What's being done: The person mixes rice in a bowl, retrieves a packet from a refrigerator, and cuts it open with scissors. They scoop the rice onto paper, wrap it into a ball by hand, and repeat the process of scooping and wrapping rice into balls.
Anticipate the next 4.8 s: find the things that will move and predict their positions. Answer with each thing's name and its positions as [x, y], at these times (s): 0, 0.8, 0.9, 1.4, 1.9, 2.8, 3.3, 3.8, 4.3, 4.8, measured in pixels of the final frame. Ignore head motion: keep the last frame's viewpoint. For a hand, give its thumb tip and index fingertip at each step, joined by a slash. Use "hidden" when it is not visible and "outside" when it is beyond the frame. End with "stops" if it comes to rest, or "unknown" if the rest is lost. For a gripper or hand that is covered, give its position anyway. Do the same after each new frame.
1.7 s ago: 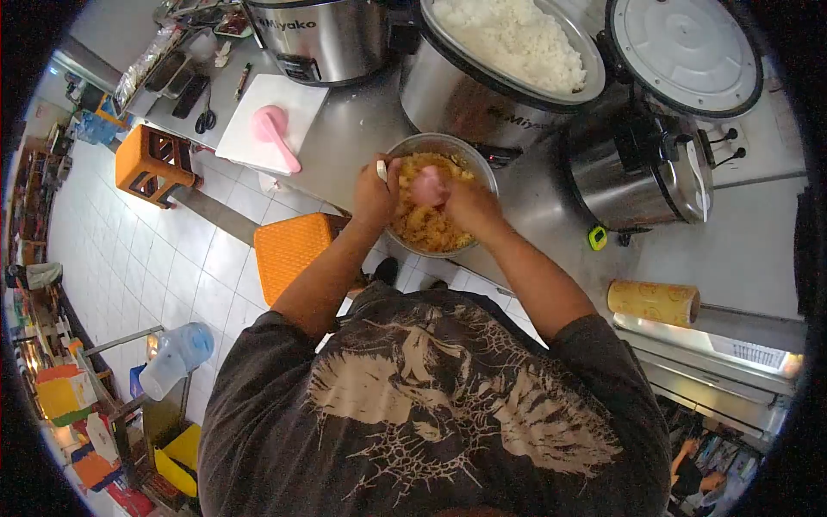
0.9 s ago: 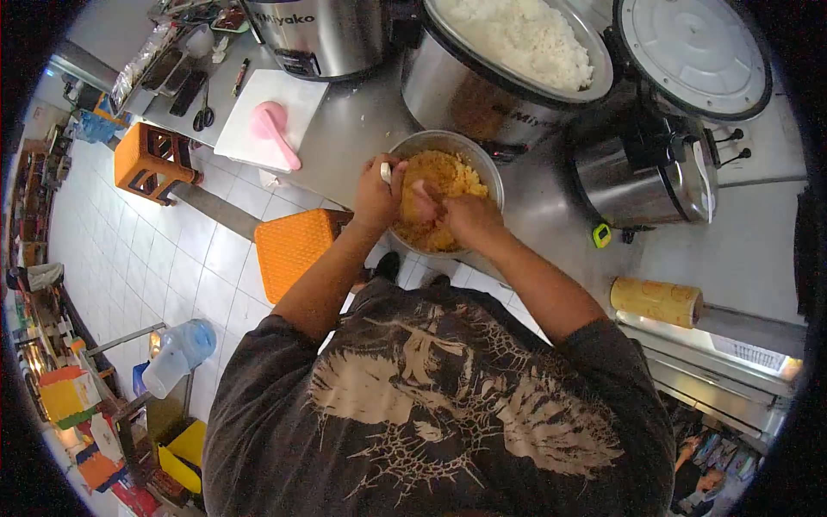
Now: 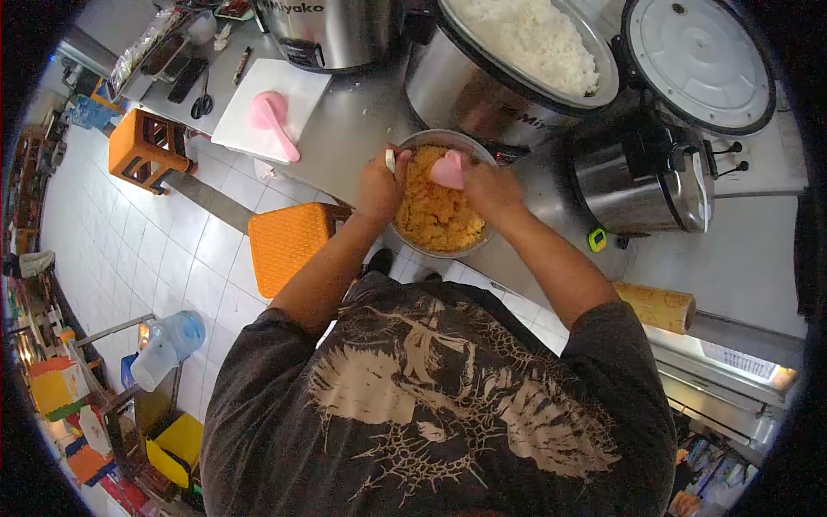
metal bowl of orange rice: [442, 194] [444, 196] [444, 195] [447, 198] [451, 198] [461, 201] [461, 202] [458, 201] [461, 204] [469, 207]
pink plastic scoop: [450, 169] [454, 169] [472, 172] [457, 193] [445, 197] [442, 176] [433, 214] [436, 215] [484, 175] [451, 220]
white rice paddle: [390, 160] [394, 167] [394, 167] [399, 166] [399, 168] [402, 167] [404, 169] [408, 178] [403, 187] [411, 199]
left hand: [407, 152]/[398, 155] [411, 160]/[403, 157] [411, 160]/[403, 158] [415, 159]/[405, 158] [417, 160]/[407, 158] [421, 159]/[411, 161] [421, 163]/[413, 161] [424, 169]/[417, 167] [423, 177]/[418, 176] [435, 187]/[428, 183]
right hand: [468, 181]/[465, 165] [491, 192]/[482, 166] [498, 190]/[495, 175] [470, 211]/[463, 198] [467, 201]/[473, 198] [454, 182]/[458, 183] [447, 228]/[450, 226] [441, 235]/[446, 224] [503, 208]/[511, 170] [477, 240]/[469, 235]

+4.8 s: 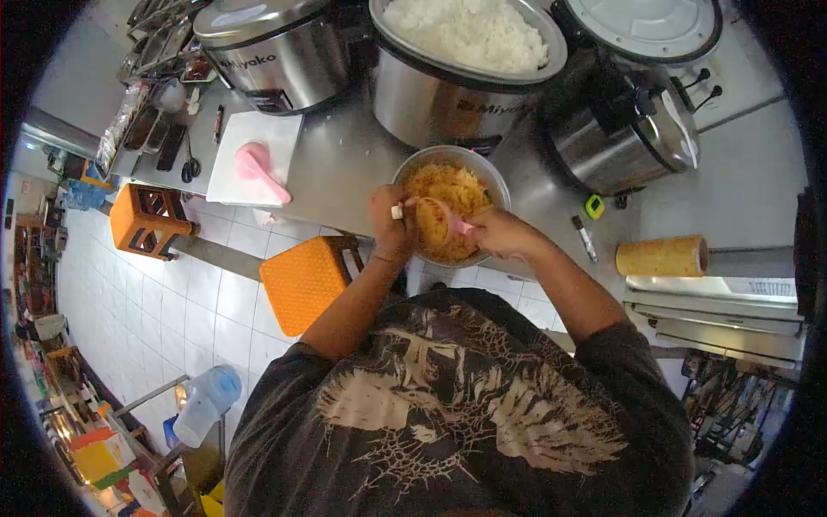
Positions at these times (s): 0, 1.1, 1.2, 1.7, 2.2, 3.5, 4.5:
metal bowl of orange rice: [451, 206] [431, 205] stops
pink plastic scoop: [441, 222] [447, 203] [458, 201] [461, 209] [462, 211] [452, 220] [446, 225]
white rice paddle: [397, 212] [429, 216] [428, 213] [462, 199] [463, 199] [483, 243] [366, 212]
ball of orange rice: hidden [437, 200] [454, 200] [467, 199] [469, 205] [470, 230] [388, 251]
left hand: [415, 195]/[409, 193] [397, 229]/[389, 227] [388, 226]/[381, 222] [419, 239]/[418, 219] [417, 234]/[419, 210] [417, 249]/[418, 219] [389, 213]/[392, 196]
right hand: [469, 235]/[462, 232] [461, 213]/[465, 223] [478, 213]/[476, 224] [471, 218]/[472, 237] [471, 214]/[483, 239] [474, 233]/[469, 245] [447, 259]/[446, 249]

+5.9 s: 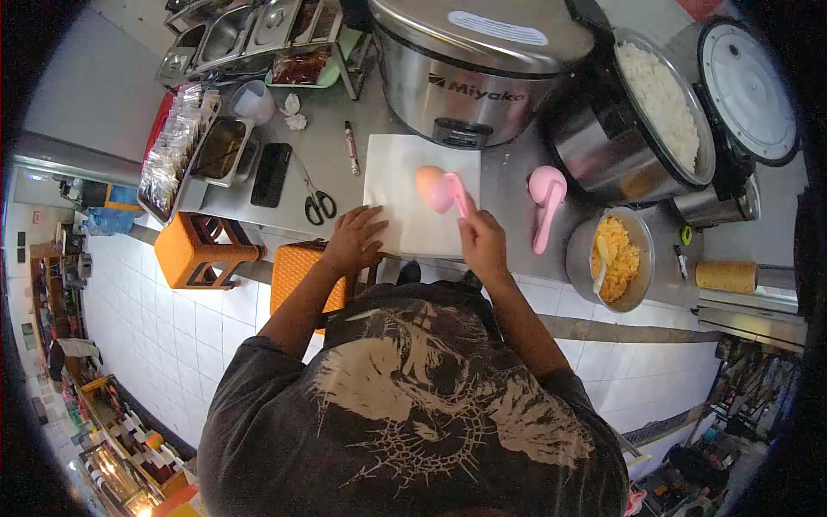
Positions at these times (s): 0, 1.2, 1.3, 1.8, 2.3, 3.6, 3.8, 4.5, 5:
pink plastic scoop: [442, 190] [611, 273] stops
white wrapping paper: [420, 196] [417, 201] [418, 202] [422, 219] [417, 210] [424, 220] [420, 221] [422, 218] [420, 227]
ball of orange rice: [429, 182] [409, 207] [409, 207] [409, 207] [409, 207] hidden hidden hidden hidden
left hand: [376, 244]/[383, 222] [388, 226]/[388, 210] [380, 229]/[382, 217] [378, 226]/[378, 222] [385, 176]/[385, 164] [399, 254]/[400, 219] [395, 252]/[395, 221] [397, 222]/[397, 212] [390, 252]/[398, 232]
right hand: [464, 221]/[464, 194] [456, 238]/[465, 205] [460, 235]/[458, 214] [470, 233]/[475, 227] [427, 250]/[422, 229] [430, 251]/[447, 218] [425, 257]/[441, 223] [444, 220]/[444, 215] [446, 252]/[439, 236]

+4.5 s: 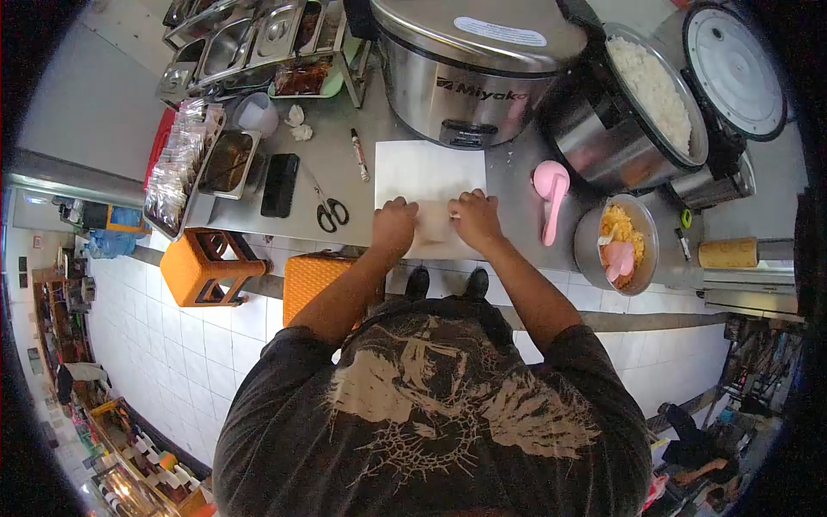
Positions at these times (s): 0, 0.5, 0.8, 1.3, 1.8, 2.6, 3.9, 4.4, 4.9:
hinged rice cooker lid: [734, 71] [734, 71] [734, 71] [734, 71] [734, 71] [734, 71] [734, 71] [746, 84] [742, 71]
white wrapping paper: [433, 220] [432, 228] [432, 227] [431, 224] [430, 222] [446, 233] [512, 203] stops
left hand: [410, 224]/[410, 214] [405, 254]/[411, 234] [404, 245]/[411, 234] [404, 244]/[407, 229] [412, 217]/[413, 209] [424, 242]/[427, 214] [526, 201]/[521, 192] [526, 210]/[522, 181] [535, 213]/[522, 184]
right hand: [456, 220]/[456, 214] [460, 249]/[453, 235] [461, 243]/[452, 234] [458, 237]/[454, 231] [448, 228]/[450, 218] [450, 240]/[449, 221] [583, 219]/[647, 159] unknown

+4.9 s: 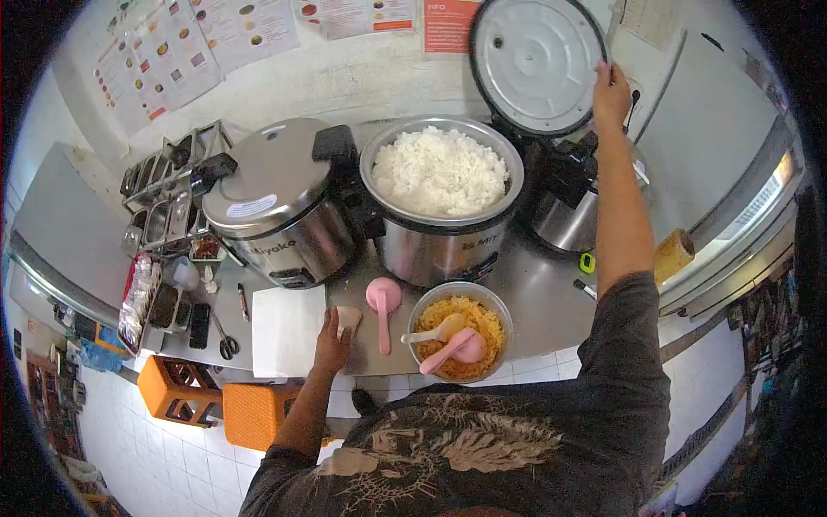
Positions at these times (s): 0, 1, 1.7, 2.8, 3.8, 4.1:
pink plastic scoop: [459, 348] [459, 348] [479, 309] [448, 350] [478, 352] [477, 348]
white rice paddle: [437, 331] [437, 331] [438, 307] [432, 289] [464, 337] [463, 329]
hinged rice cooker lid: [539, 63] [452, 182] stops
left hand: [348, 328]/[332, 307] [391, 317]/[379, 305] [416, 334]/[406, 324] [421, 327]/[408, 319] [434, 370]/[441, 345] [435, 360]/[441, 338]
right hand: [597, 62]/[609, 64] [425, 281]/[435, 268] [485, 324]/[488, 305] [461, 353]/[461, 347] [486, 358]/[477, 360] [488, 362]/[479, 364]

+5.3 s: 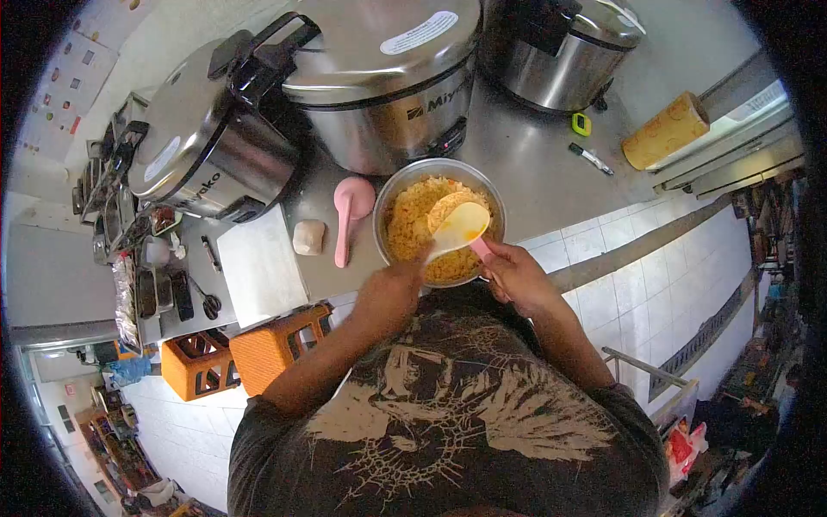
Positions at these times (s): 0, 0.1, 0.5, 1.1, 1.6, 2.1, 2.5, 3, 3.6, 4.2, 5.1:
pink plastic scoop: [476, 240] [470, 239] [465, 232] [470, 236] [467, 235] [400, 230] [232, 263] [243, 277] [428, 243] [375, 271] [375, 271]
white rice paddle: [459, 227] [455, 225] [428, 207] [456, 214] [413, 213] [371, 243] stops
ball of orange rice: [454, 215] [450, 216] [458, 223] [458, 220] [461, 227] [381, 219] [225, 263] [238, 279] stops
left hand: [416, 272]/[422, 236] [421, 274]/[426, 239] [401, 256]/[406, 225] [416, 258]/[428, 225] [390, 252]/[390, 222] [291, 270]/[287, 255] [241, 317]/[238, 302] [238, 312]/[236, 302] [227, 303]/[231, 294] [229, 307]/[223, 293] [238, 318]/[234, 309]
right hand: [486, 258]/[473, 247] [479, 259]/[469, 246] [488, 264]/[478, 249] [487, 261]/[472, 253] [496, 264]/[485, 256] [422, 256]/[419, 248] [254, 279]/[250, 255] [270, 284]/[252, 274] [430, 273]/[443, 251] [275, 292]/[267, 284] [286, 291]/[284, 284]

